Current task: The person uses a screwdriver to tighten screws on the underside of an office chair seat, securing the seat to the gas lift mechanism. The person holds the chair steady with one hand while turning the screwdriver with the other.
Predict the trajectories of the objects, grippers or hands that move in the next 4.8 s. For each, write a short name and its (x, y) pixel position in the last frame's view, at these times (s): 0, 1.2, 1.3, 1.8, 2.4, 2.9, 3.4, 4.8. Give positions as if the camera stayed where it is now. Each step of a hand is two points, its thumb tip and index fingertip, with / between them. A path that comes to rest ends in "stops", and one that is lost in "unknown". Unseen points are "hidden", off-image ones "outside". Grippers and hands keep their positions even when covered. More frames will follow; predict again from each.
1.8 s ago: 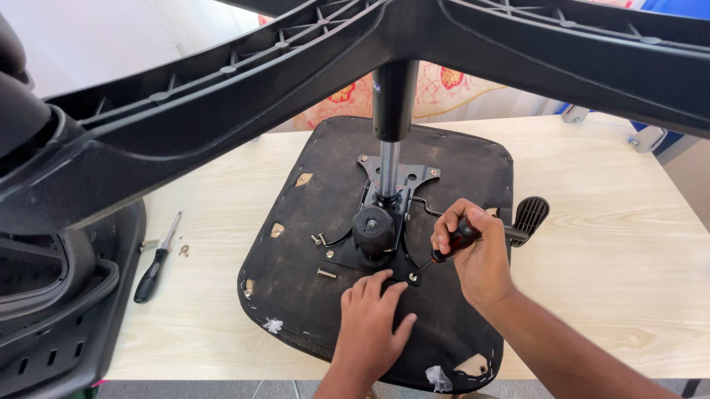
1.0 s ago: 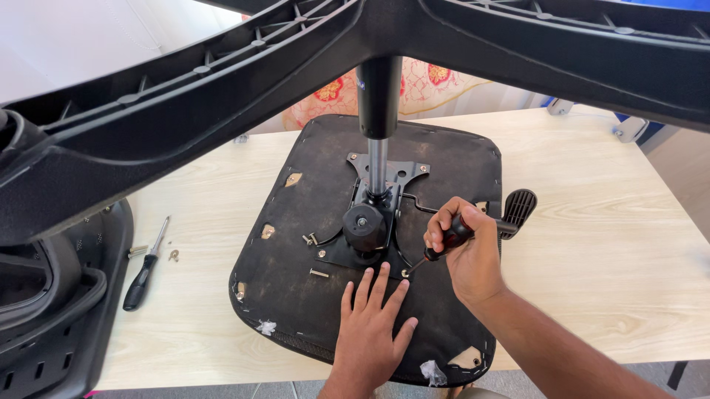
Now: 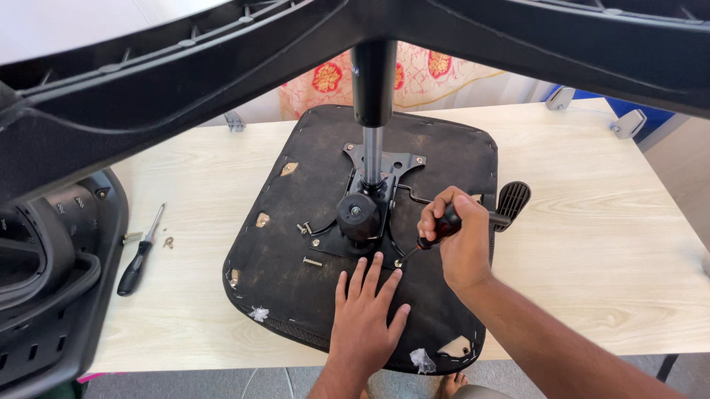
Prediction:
screwdriver with dark red handle and metal cap: (435, 232) (408, 226) (414, 224) (422, 225) (422, 228) (417, 227) (409, 220) (402, 219)
left hand: (405, 308)/(395, 271) (423, 308)/(404, 261) stops
right hand: (459, 197)/(441, 215) (390, 240)/(398, 198) (399, 234)/(404, 201) (414, 215)/(415, 198) (415, 183)/(421, 214) (401, 213)/(403, 221) (381, 196)/(398, 232) (385, 227)/(381, 210)

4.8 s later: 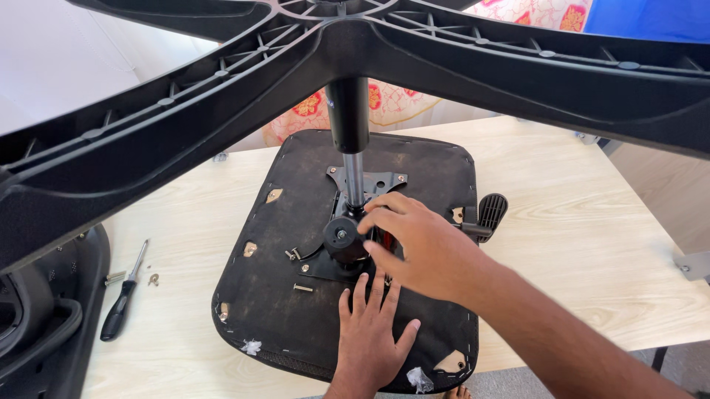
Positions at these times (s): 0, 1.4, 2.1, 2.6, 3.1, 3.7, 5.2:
screwdriver with dark red handle and metal cap: (386, 239) (382, 249) (384, 260) (389, 257) (387, 259) (384, 262) (393, 262)
left hand: (414, 324)/(394, 280) (403, 323)/(383, 277) (402, 325)/(383, 278) (405, 324)/(387, 277) (409, 326)/(389, 278) (405, 325)/(385, 278) (424, 335)/(391, 280)
right hand: (370, 249)/(366, 232) (379, 243)/(389, 229) (380, 250)/(394, 235) (381, 238)/(406, 238) (360, 247)/(393, 254) (364, 232)/(391, 242) (389, 269)/(369, 237)

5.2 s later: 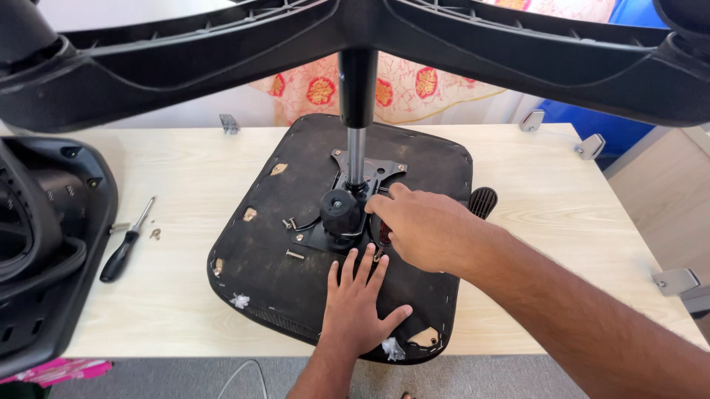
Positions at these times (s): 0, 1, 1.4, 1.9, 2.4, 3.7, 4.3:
screwdriver with dark red handle and metal cap: (385, 233) (376, 230) (376, 230) (383, 227) (378, 225) (374, 223) (381, 224)
right hand: (380, 238)/(365, 208) (361, 202)/(383, 212) (375, 241)/(355, 212) (389, 232)/(371, 211) (373, 232)/(356, 208) (367, 227)/(353, 192) (362, 226)/(367, 191)

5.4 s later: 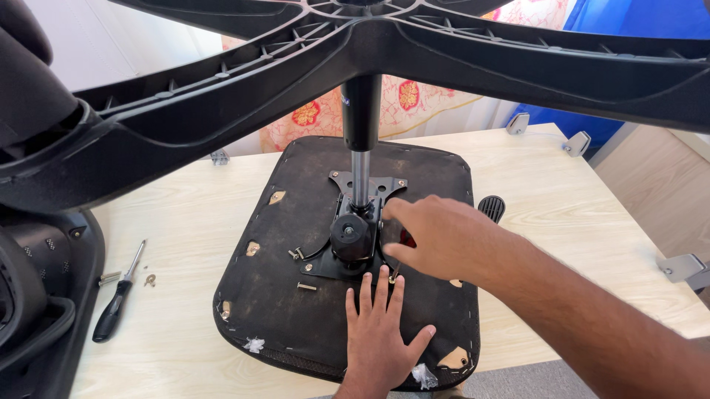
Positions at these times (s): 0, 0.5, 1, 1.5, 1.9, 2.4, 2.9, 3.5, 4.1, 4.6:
screwdriver with dark red handle and metal cap: (405, 241) (406, 244) (400, 241) (405, 245) (405, 251) (405, 251) (414, 252) (400, 241) stops
right hand: (398, 251)/(396, 223) (406, 247)/(377, 225) (388, 243)/(367, 218) (408, 243)/(392, 220) (399, 235)/(404, 217) (391, 229)/(401, 233) (413, 233)/(406, 206) (381, 247)/(384, 218) (394, 241)/(398, 222) (402, 245)/(399, 225)

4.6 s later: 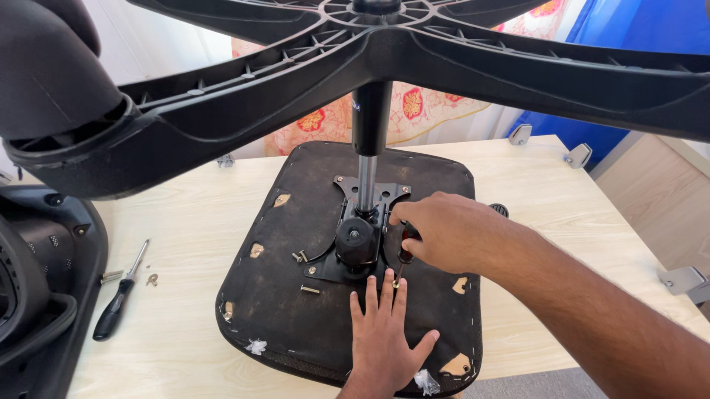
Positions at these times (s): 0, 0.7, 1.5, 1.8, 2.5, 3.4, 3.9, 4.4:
right hand: (408, 248)/(404, 228) (397, 254)/(418, 245) (398, 246)/(400, 221) (420, 255)/(385, 242) (406, 246)/(400, 237) (400, 230)/(408, 221) (390, 233)/(414, 235) (402, 258)/(399, 231)

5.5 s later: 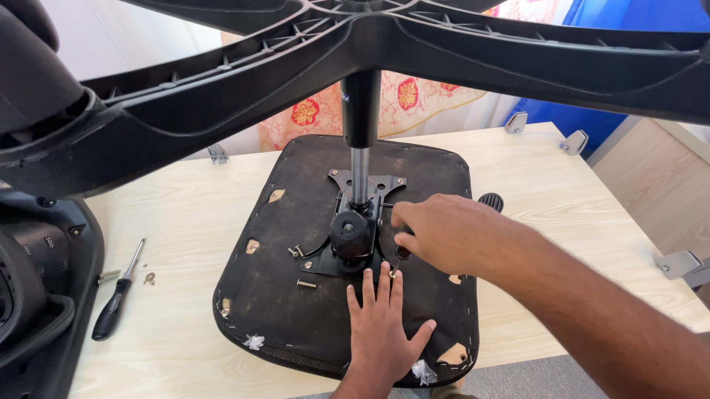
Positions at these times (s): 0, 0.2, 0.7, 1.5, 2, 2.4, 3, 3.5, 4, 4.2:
right hand: (397, 241)/(402, 228) (415, 248)/(415, 244) (393, 227)/(411, 227) (375, 215)/(408, 221) (408, 238)/(410, 237) (394, 243)/(369, 222) (396, 246)/(372, 221) (397, 242)/(406, 221) (385, 234)/(402, 221) (400, 246)/(390, 210)

